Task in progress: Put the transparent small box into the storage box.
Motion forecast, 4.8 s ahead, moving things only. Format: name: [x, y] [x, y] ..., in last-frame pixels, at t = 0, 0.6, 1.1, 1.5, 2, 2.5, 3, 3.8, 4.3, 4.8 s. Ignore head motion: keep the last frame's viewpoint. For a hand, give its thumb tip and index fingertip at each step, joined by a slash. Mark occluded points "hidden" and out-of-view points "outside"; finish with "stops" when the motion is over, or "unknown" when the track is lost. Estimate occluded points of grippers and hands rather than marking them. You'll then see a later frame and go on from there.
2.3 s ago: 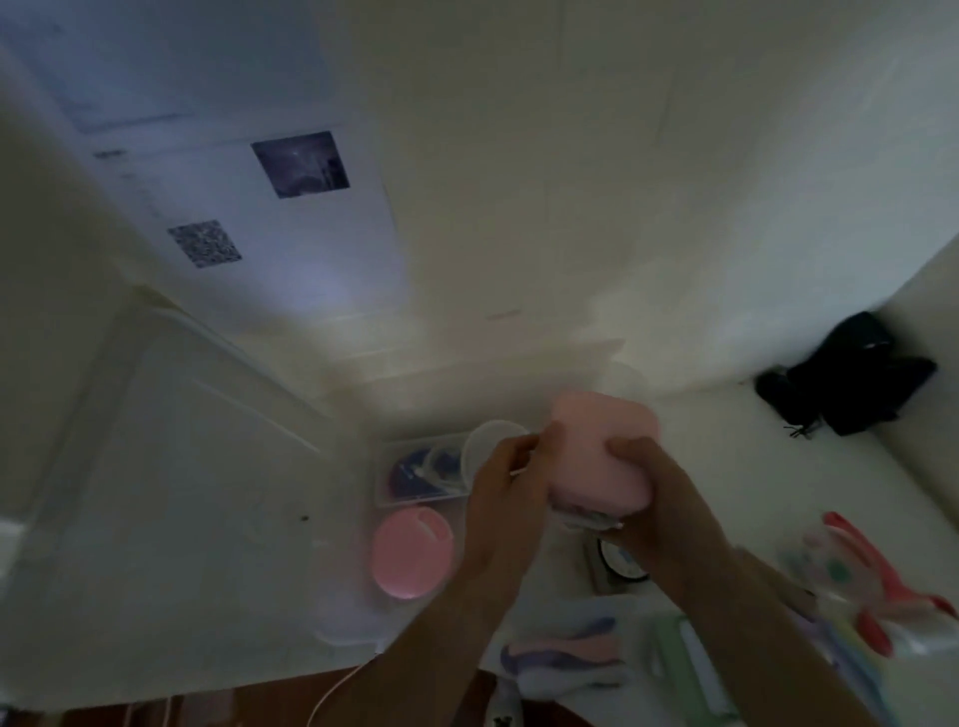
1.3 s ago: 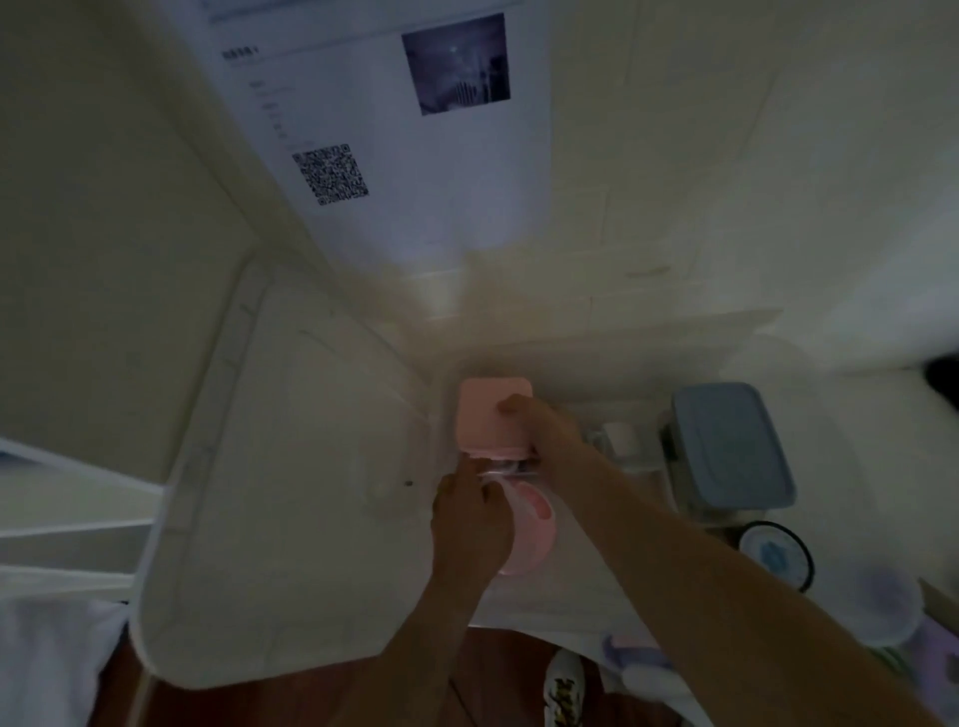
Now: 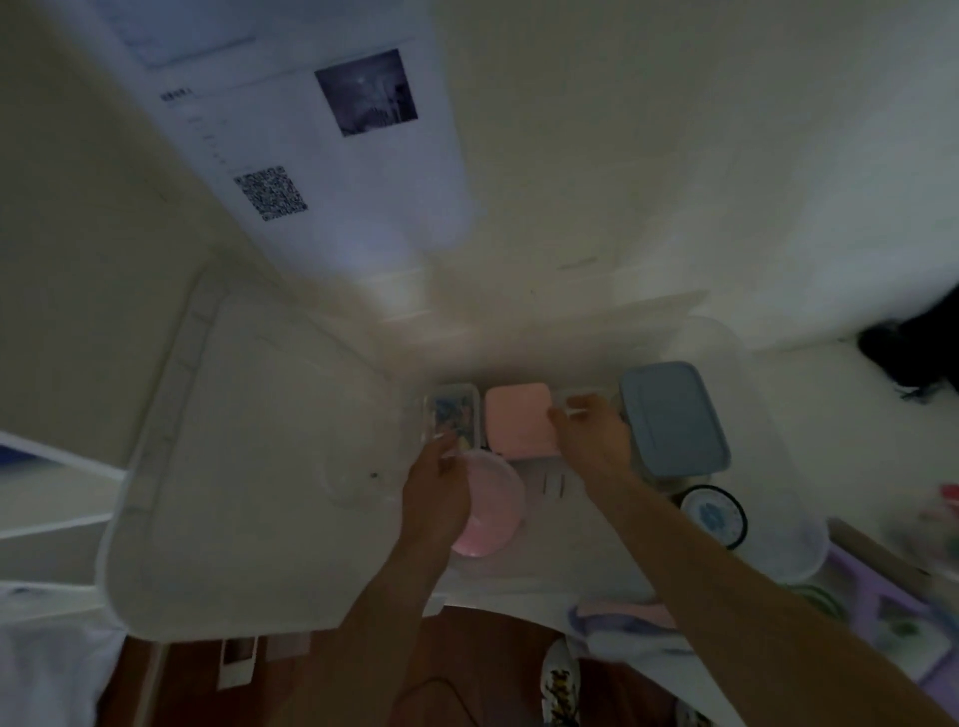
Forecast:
round transparent container: [929, 537] [929, 537] [929, 537] [955, 543] outside [649, 499] [579, 461] [623, 433] [630, 426] [620, 435]
round transparent lid: hidden hidden outside outside outside [662, 482] [596, 432] [635, 414] [642, 391] [628, 420]
left hand: [455, 459]/[464, 432] [882, 521]/[884, 522] outside outside/[957, 499] outside [719, 578]/[637, 446] [543, 432]/[607, 406] [620, 366]/[673, 440] [601, 364]/[669, 417] [575, 395]/[646, 449]
right hand: [553, 408]/[569, 406] outside outside outside outside [666, 582]/[687, 447] [613, 531]/[537, 383] [645, 507]/[586, 355] [608, 443]/[649, 333] [607, 502]/[621, 369]

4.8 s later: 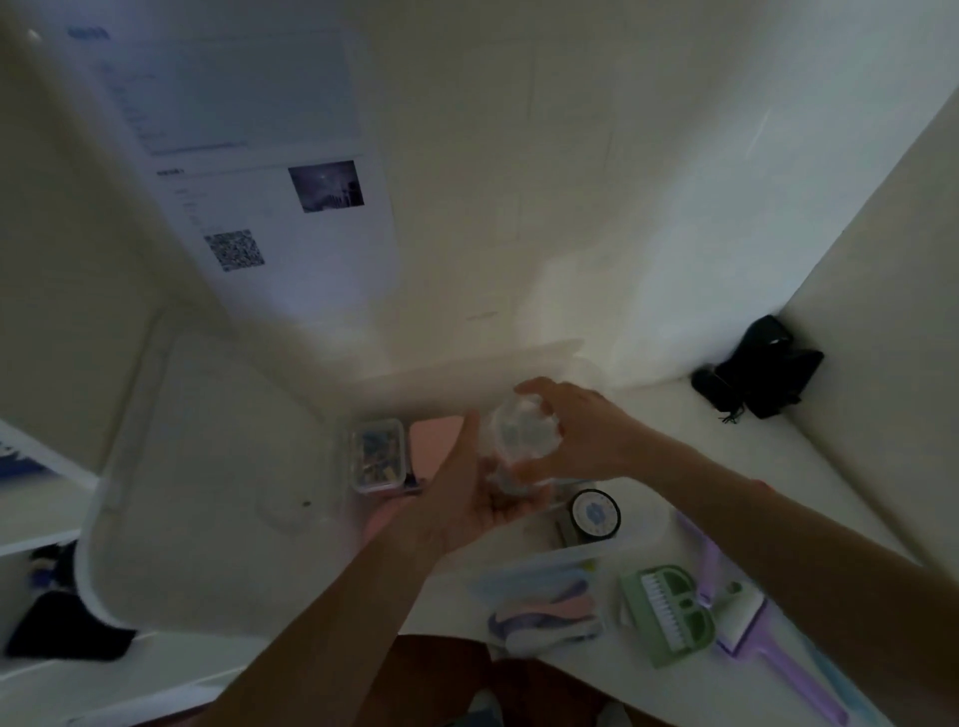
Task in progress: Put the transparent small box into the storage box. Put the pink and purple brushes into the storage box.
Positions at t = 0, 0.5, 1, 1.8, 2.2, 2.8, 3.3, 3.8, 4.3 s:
round transparent container: [518, 442] [486, 447] [496, 430] stops
round transparent lid: [523, 427] [488, 440] [497, 423] stops
zip bag of pink, purple and white brushes: [544, 613] [544, 613] [544, 613] [544, 613] [543, 604] [540, 607] [577, 502] [563, 442] [567, 442]
left hand: [483, 407]/[537, 449] [443, 513]/[442, 466] [448, 490]/[458, 451] [462, 473]/[455, 433] [525, 631]/[525, 614] [526, 626]/[510, 621] [536, 485]/[535, 467] [561, 430]/[538, 388] [568, 436]/[570, 412]
right hand: [508, 479]/[516, 388] [494, 480]/[495, 428] [497, 451]/[496, 415] [508, 466]/[504, 428] [576, 605]/[580, 601] [586, 628]/[601, 578] [653, 519]/[670, 475] [593, 482]/[588, 474] [591, 475]/[586, 455]

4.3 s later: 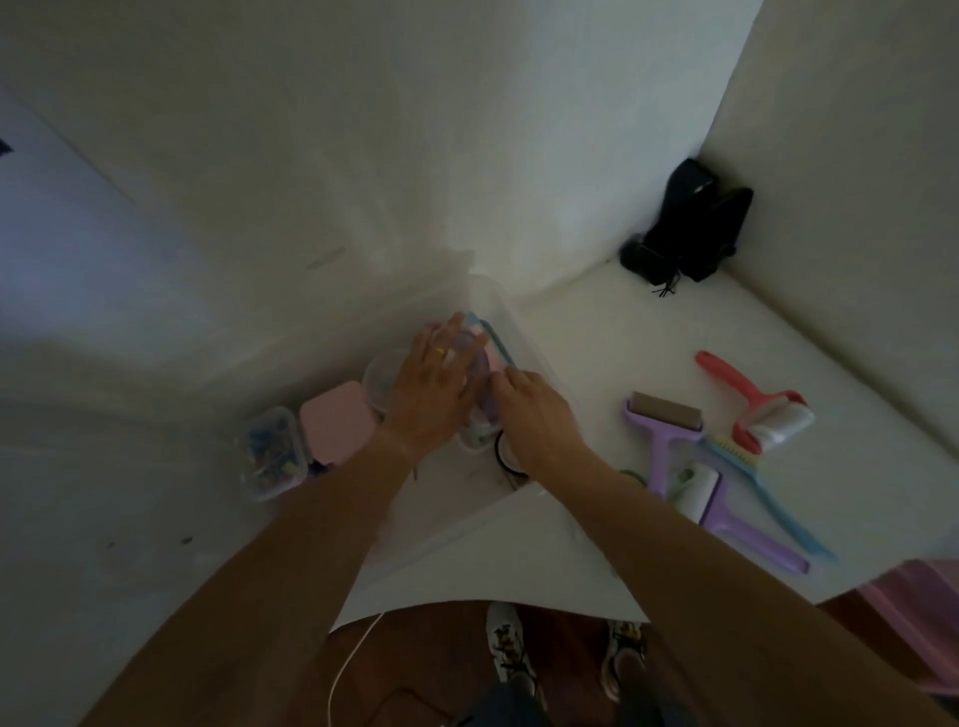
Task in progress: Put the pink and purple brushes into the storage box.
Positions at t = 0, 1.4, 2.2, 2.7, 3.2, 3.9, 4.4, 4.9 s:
purple lint roller with brown roll: [662, 426] [662, 426] [704, 365] [577, 295] [346, 464] [353, 528] stops
red lint roller: [761, 406] [755, 396] [795, 340] [639, 261] [384, 412] [403, 467] [412, 496] [412, 490]
left hand: [473, 374]/[471, 344] [643, 454]/[642, 413] [709, 422]/[704, 414] [590, 348]/[604, 349] [425, 471]/[428, 445] [352, 496]/[345, 495] [382, 526]/[373, 499] [366, 510]/[366, 486]
right hand: [505, 412]/[496, 390] [769, 397]/[783, 372] [804, 335]/[809, 325] [646, 324]/[651, 281] [391, 452]/[406, 447] [438, 491]/[434, 475] [422, 482]/[417, 466] [414, 489]/[428, 470]

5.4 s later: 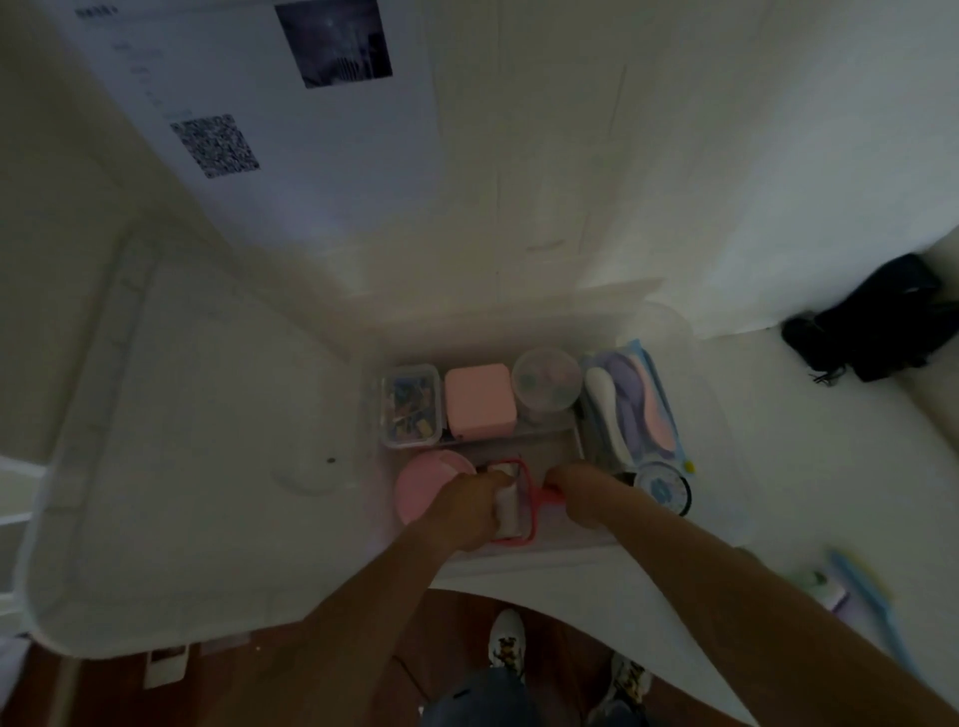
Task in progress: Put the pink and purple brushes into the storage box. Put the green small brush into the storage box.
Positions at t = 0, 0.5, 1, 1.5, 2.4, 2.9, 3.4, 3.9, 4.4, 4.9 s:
purple lint roller with white roll: [829, 595] [829, 595] [829, 595] [839, 624] [804, 476] [523, 494] [515, 495] [574, 508] stops
small green brush and dustpan set: [722, 600] [722, 600] [722, 600] [722, 600] [722, 600] [722, 600] [722, 600] [722, 600] [728, 585] [745, 582]
left hand: [496, 501]/[511, 469] [515, 484]/[532, 459] [900, 573]/[884, 518] [819, 646]/[801, 545] [803, 478]/[761, 428] [493, 490]/[484, 503] [486, 510]/[473, 512] [585, 480]/[563, 434] [764, 641]/[771, 599] [760, 604]/[743, 554]
right hand: [568, 508]/[551, 490] [668, 491]/[646, 470] outside [909, 664]/[925, 640] [873, 523]/[856, 476] [562, 499]/[547, 474] [550, 490]/[531, 467] [648, 463]/[640, 432] [832, 623]/[826, 584] [845, 605]/[833, 593]

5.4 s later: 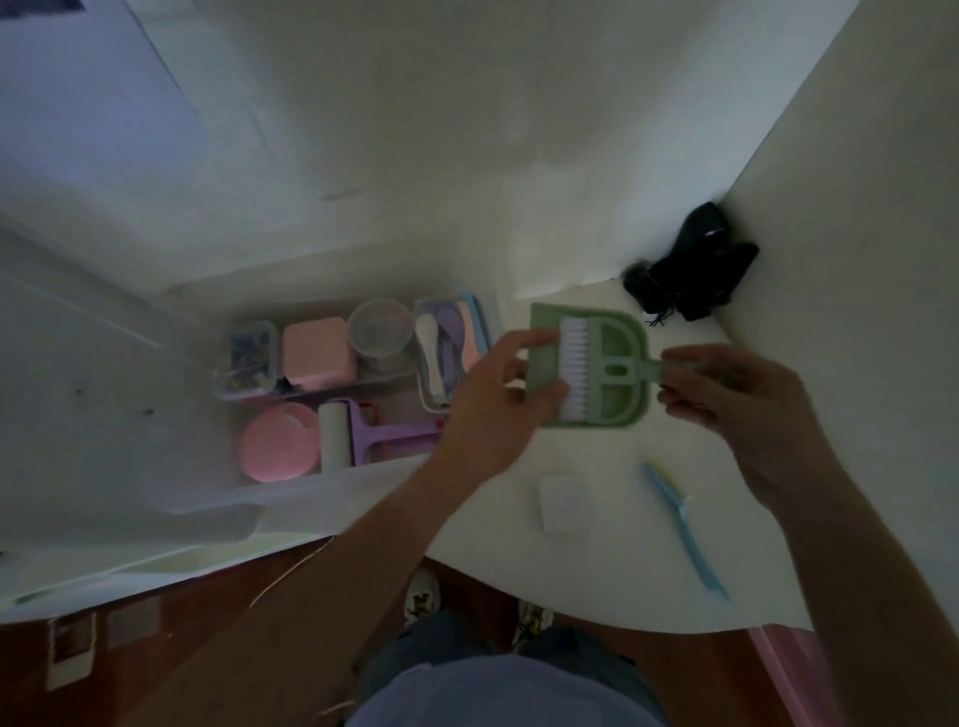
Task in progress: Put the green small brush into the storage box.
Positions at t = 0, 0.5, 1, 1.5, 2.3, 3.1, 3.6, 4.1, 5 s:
small green brush and dustpan set: [590, 367] [271, 260] [303, 423] [274, 443] stops
white mesh block: [563, 504] [563, 504] [563, 504] [563, 504] [563, 504] [590, 493] [389, 337] [297, 371] [310, 341]
left hand: [566, 389]/[555, 342] [240, 291]/[204, 239] [256, 428]/[258, 413] [256, 452]/[262, 427] [501, 468]/[495, 466] [569, 492]/[560, 478] [325, 335]/[346, 341] [271, 393]/[267, 378] [435, 342]/[432, 316]
right hand: [670, 374]/[665, 360] [336, 272]/[332, 246] [351, 413]/[336, 399] [317, 432]/[317, 425] [565, 455]/[571, 446] [606, 498]/[620, 485] [445, 338]/[432, 332] [322, 393]/[310, 372] [454, 351]/[461, 330]

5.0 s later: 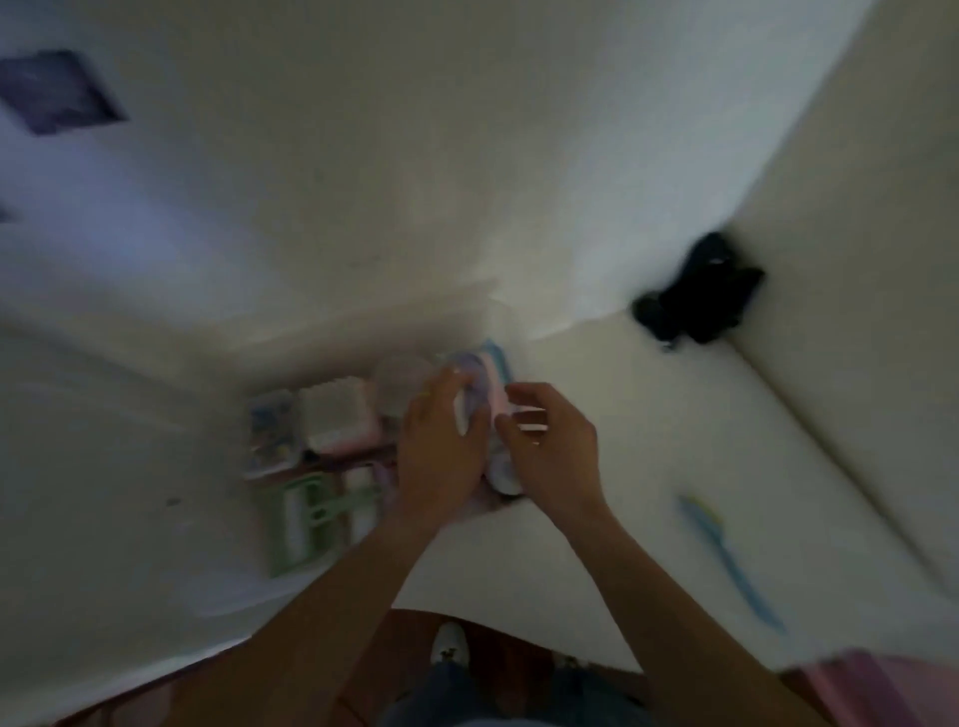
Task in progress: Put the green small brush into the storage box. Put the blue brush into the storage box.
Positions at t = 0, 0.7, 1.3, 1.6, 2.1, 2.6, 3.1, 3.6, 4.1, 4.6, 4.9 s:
blue brush with yellow bristles: [727, 558] [737, 539] [444, 372] [373, 407] [385, 476] [398, 483] [410, 469] [474, 367] [497, 355] [508, 344] [505, 343]
left hand: [480, 404]/[472, 377] [726, 544]/[695, 515] [440, 387]/[419, 339] [359, 416]/[338, 390] [339, 485]/[327, 462] [400, 491]/[385, 468] [353, 451]/[356, 459] [456, 311]/[456, 348] [472, 327]/[461, 341] [475, 344]/[475, 355] [473, 370]/[470, 397]
right hand: [503, 413]/[507, 391] [764, 566]/[749, 556] [487, 409]/[474, 390] [414, 426]/[404, 405] [424, 491]/[413, 475] [400, 501]/[400, 478] [429, 491]/[425, 450] [504, 386]/[497, 378] [527, 379]/[522, 350] [496, 375]/[501, 335] [499, 344]/[513, 326]

